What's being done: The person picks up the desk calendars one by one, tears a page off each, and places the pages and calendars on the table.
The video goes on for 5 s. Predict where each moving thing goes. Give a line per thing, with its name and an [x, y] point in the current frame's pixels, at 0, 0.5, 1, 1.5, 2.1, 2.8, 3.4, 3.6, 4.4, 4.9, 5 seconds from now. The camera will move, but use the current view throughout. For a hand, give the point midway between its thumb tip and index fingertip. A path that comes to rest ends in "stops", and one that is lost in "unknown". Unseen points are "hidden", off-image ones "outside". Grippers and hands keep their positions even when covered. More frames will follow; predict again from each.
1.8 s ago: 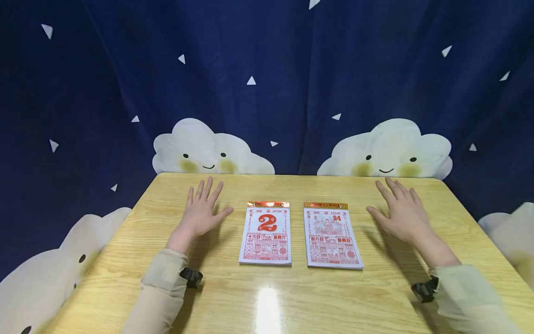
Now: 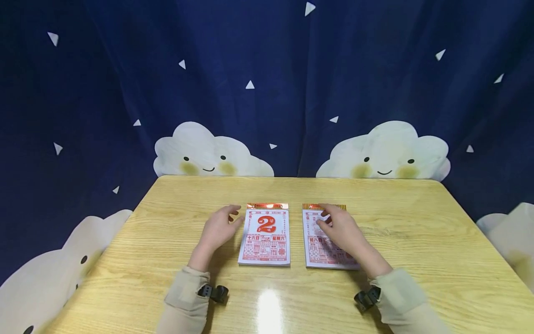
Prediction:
tear-off calendar with large red numeral: [265, 235] [265, 235] [265, 235] [267, 235] [269, 228] [273, 217] [281, 212] [283, 209] [289, 204] stops
calendar page with red 2: [265, 236] [265, 236] [265, 236] [267, 236] [269, 229] [273, 219] [281, 214] [283, 211] [289, 206] stops
left hand: [245, 212] [245, 220] [249, 226] [249, 230] [251, 221] [251, 212] [258, 207] [259, 204] [265, 198] stops
right hand: [319, 212] [304, 222] [297, 236] [291, 236] [292, 228] [297, 217] [307, 210] [310, 208] [318, 202] [320, 199] [318, 197]

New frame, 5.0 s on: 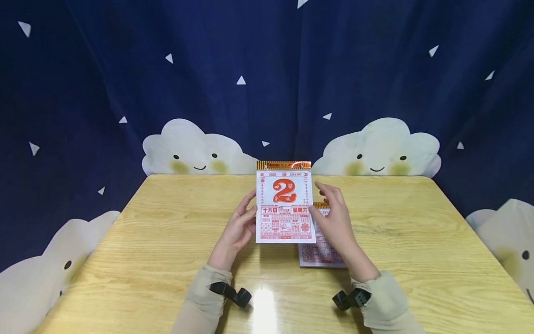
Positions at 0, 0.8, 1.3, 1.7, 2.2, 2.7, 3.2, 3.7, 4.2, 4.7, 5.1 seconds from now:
tear-off calendar with large red numeral: [285, 203] [283, 201] [283, 201] [284, 203] [283, 205] [281, 203] [277, 201] [273, 200] [270, 198] [255, 198] [250, 205]
calendar page with red 2: [285, 205] [283, 203] [283, 202] [284, 199] [291, 190] [299, 182] [310, 169] [319, 159] [333, 149] [337, 151] [331, 162]
left hand: [259, 199] [258, 198] [258, 198] [260, 198] [258, 197] [257, 196] [255, 196] [250, 196] [247, 194] [232, 195] [228, 199]
right hand: [312, 196] [288, 236] [295, 226] [301, 213] [315, 195] [324, 180] [339, 169] [349, 161] [367, 156] [370, 157] [362, 165]

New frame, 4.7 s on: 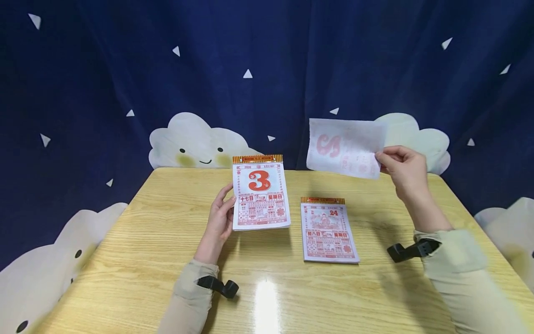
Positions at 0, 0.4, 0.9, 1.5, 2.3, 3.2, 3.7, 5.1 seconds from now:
tear-off calendar with large red numeral: [260, 193] [256, 200] [248, 205] [235, 207] [229, 213] [224, 217] [222, 218] [215, 222]
calendar page with red 2: [345, 148] [337, 158] [325, 170] [315, 179] [297, 189] [280, 209] [269, 216] [270, 227]
left hand: [237, 190] [234, 194] [226, 198] [213, 201] [209, 205] [206, 209] [204, 209] [196, 217]
right hand: [378, 153] [369, 162] [357, 171] [344, 176] [320, 186] [298, 201] [287, 224] [269, 249]

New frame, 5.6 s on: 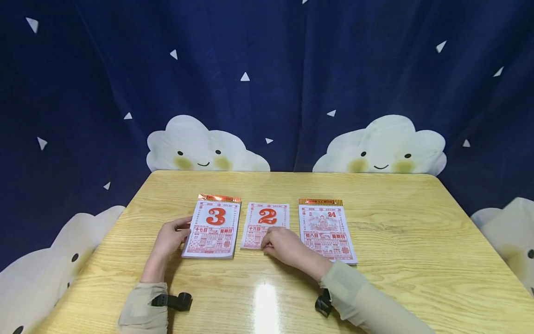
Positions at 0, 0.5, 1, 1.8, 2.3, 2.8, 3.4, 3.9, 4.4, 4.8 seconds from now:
left hand: [193, 224] [193, 225] [191, 221] [233, 206] [260, 212] [280, 217] [298, 224] [303, 228] stops
right hand: [264, 250] [263, 251] [264, 251] [293, 231] [312, 224] [326, 220] [343, 224] [346, 227] [350, 229] [351, 228]

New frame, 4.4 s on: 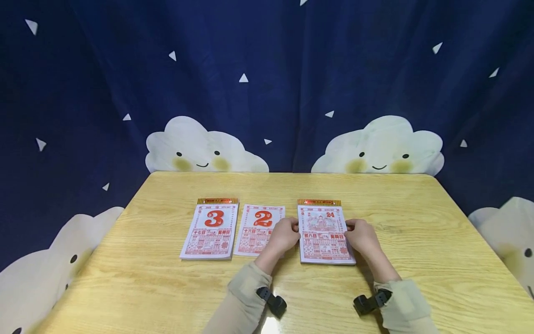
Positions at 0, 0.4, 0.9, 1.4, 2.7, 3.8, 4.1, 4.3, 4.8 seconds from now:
tear-off calendar showing 24/25: [324, 232] [323, 231] [323, 230] [317, 227] [302, 208] [298, 208] stops
illustrated calendar page with red 24: [324, 233] [323, 232] [323, 231] [317, 229] [302, 210] [298, 210] stops
left hand: [300, 228] [300, 228] [300, 223] [295, 220] [277, 202] [272, 203] stops
right hand: [349, 229] [349, 228] [348, 228] [341, 226] [330, 204] [326, 202] [324, 202] [322, 201] [298, 240]

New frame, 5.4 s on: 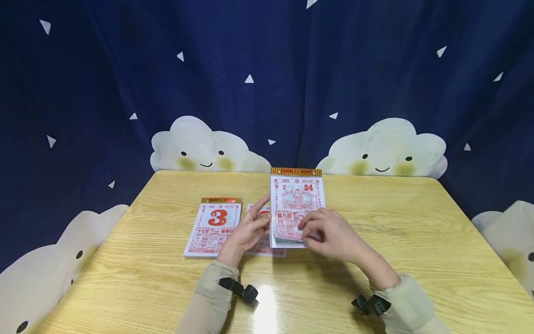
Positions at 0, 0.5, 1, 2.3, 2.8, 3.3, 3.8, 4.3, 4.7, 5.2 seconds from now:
illustrated calendar page with red 24: [298, 209] [297, 203] [300, 195] [320, 188] [325, 187] [331, 183] [331, 188] [331, 182] [334, 184] [337, 178]
right hand: [306, 240] [315, 217] [323, 207] [348, 186] [351, 183] [357, 179] [357, 174] [357, 175] [358, 173] [366, 170]

